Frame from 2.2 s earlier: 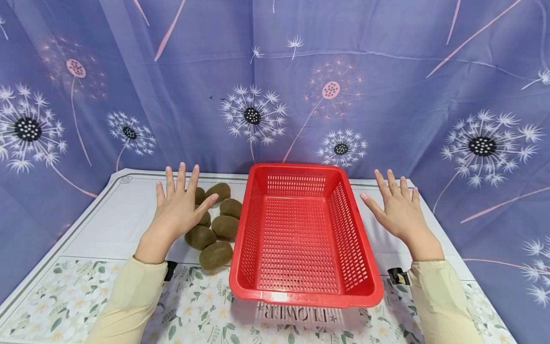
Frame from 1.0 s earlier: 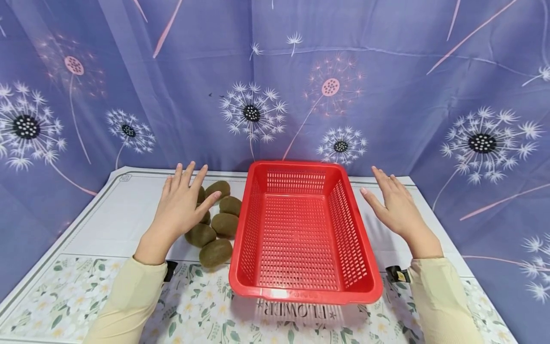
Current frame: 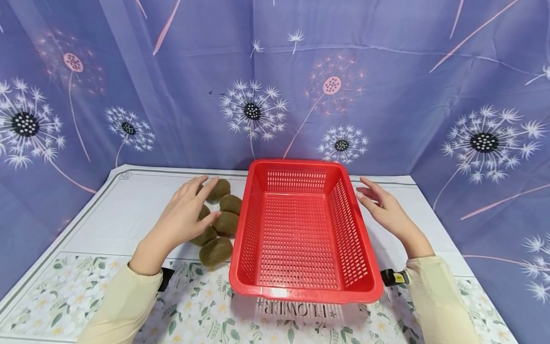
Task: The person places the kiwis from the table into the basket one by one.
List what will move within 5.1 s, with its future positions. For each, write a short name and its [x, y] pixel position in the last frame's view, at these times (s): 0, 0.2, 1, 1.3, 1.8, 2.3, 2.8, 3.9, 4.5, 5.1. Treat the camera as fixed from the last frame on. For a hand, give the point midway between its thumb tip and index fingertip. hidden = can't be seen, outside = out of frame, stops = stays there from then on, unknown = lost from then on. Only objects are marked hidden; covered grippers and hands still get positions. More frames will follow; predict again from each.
brown kiwi: [216, 251] [216, 251] [216, 251] [216, 251] [219, 250] [219, 250] [219, 250] [223, 209] [249, 183] [297, 164]
left hand: [221, 195] [221, 199] [225, 232] [225, 240] [225, 248] [226, 252] [226, 252] [228, 210] [254, 186] [297, 168]
right hand: [362, 186] [361, 188] [357, 196] stops

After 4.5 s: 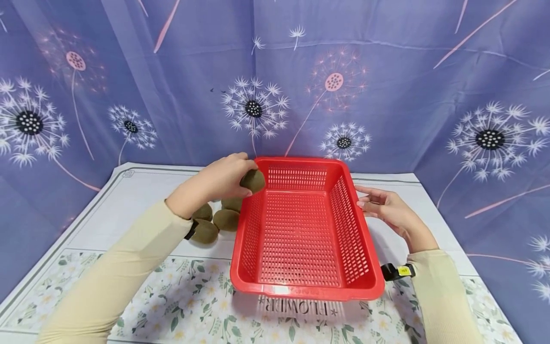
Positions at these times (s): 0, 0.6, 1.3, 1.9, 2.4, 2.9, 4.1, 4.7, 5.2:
brown kiwi: [250, 182] [298, 162] [301, 174] [312, 192] stops
left hand: [255, 184] [298, 166] [305, 175] [319, 191] [322, 193] [318, 190] [261, 154] [222, 179] [221, 184]

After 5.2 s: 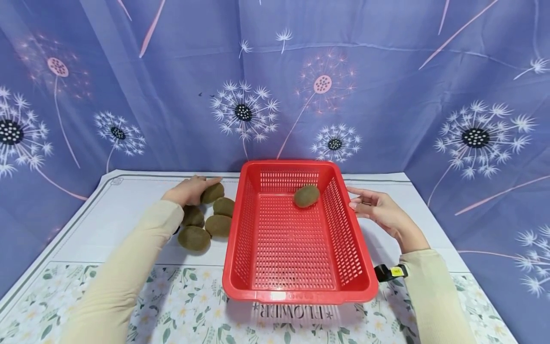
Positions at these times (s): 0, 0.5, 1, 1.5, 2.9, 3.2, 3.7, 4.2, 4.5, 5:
brown kiwi: [212, 193] [213, 194] [210, 187] [215, 167] [319, 168] [321, 186] [319, 206] [318, 215] stops
left hand: [212, 189] [214, 191] [213, 185] [218, 165] [322, 169] [326, 186] [323, 207] [322, 215] stops

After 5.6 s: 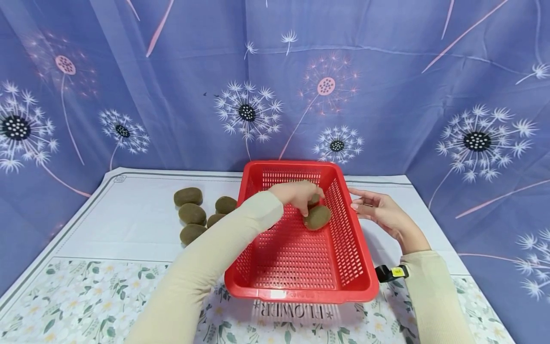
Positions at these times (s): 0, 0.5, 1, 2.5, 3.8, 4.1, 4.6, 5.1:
brown kiwi: [226, 205] [226, 205] [226, 205] [226, 205] [228, 202] [228, 197] [224, 185] [228, 170]
left hand: [319, 206] [312, 184] [295, 167] [229, 203] [235, 210] [234, 205] [228, 193] [232, 179]

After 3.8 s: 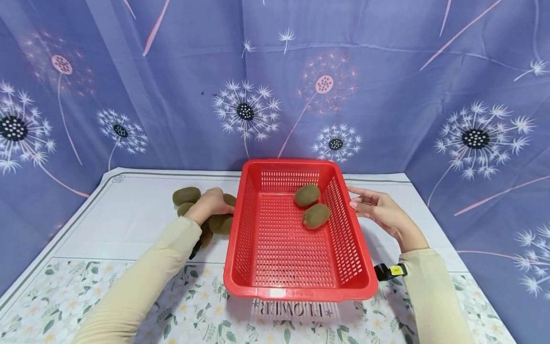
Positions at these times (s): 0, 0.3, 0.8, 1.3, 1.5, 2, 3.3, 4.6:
brown kiwi: [227, 202] [227, 196] [223, 184] [226, 169] [234, 161] [268, 151] [331, 223] [325, 243]
left hand: [234, 209] [233, 204] [227, 192] [230, 178] [239, 171] [272, 161] [332, 230] [328, 242]

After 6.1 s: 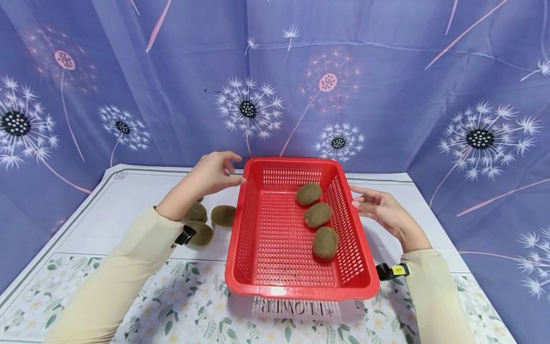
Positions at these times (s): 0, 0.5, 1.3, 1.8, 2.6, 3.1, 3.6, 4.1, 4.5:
brown kiwi: [223, 216] [223, 216] [228, 213] [228, 213] [223, 198] [225, 174] [246, 158] [283, 149] [293, 159]
left hand: [245, 171] [228, 204] [233, 218] [232, 219] [226, 204] [228, 183] [249, 168] [287, 158] [296, 164]

